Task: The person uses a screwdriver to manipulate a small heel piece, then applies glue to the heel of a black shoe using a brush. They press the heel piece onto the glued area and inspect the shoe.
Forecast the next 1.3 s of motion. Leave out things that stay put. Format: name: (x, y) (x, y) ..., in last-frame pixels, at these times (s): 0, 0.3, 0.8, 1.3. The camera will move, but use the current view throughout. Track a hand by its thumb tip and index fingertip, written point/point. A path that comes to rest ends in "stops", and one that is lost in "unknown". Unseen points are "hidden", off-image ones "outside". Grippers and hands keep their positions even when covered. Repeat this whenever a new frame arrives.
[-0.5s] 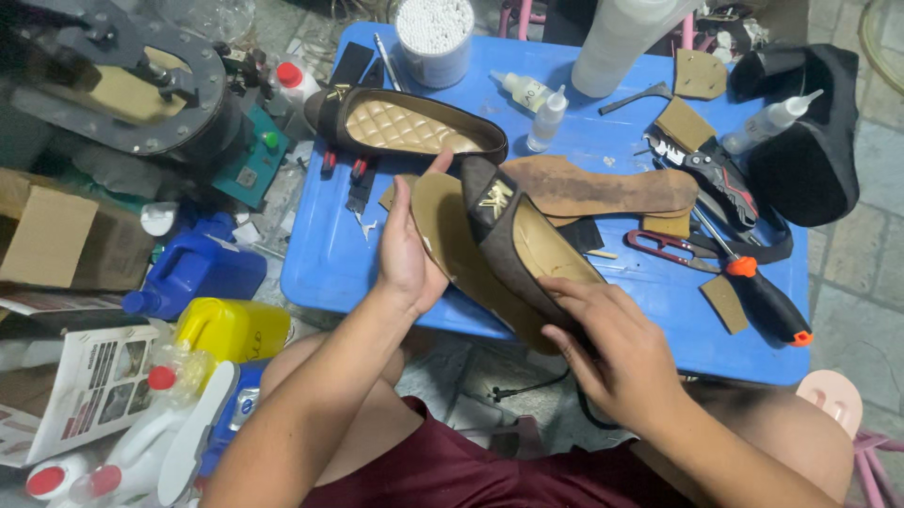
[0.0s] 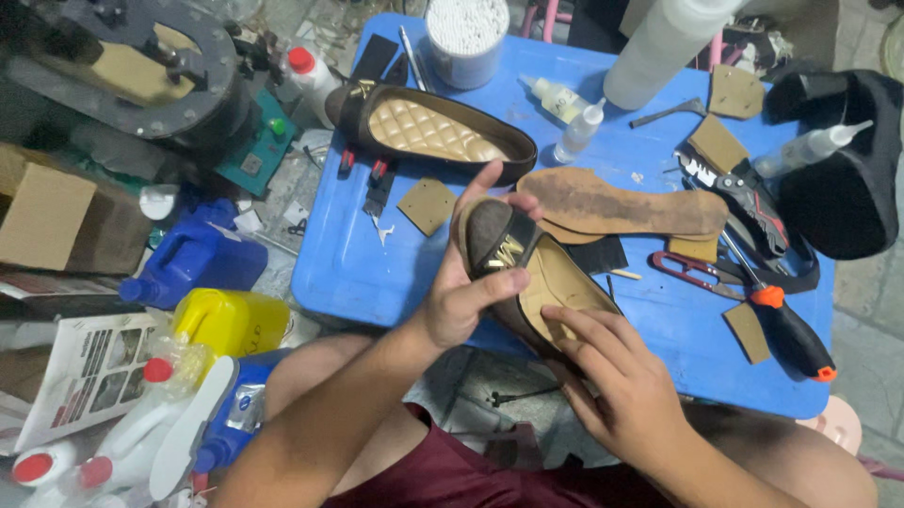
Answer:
left hand: (514, 270)/(494, 168) (522, 272)/(502, 179) (526, 278)/(507, 183) (476, 248)/(456, 171)
right hand: (555, 371)/(559, 339) (565, 383)/(562, 335) (579, 390)/(568, 330) (612, 384)/(632, 276)

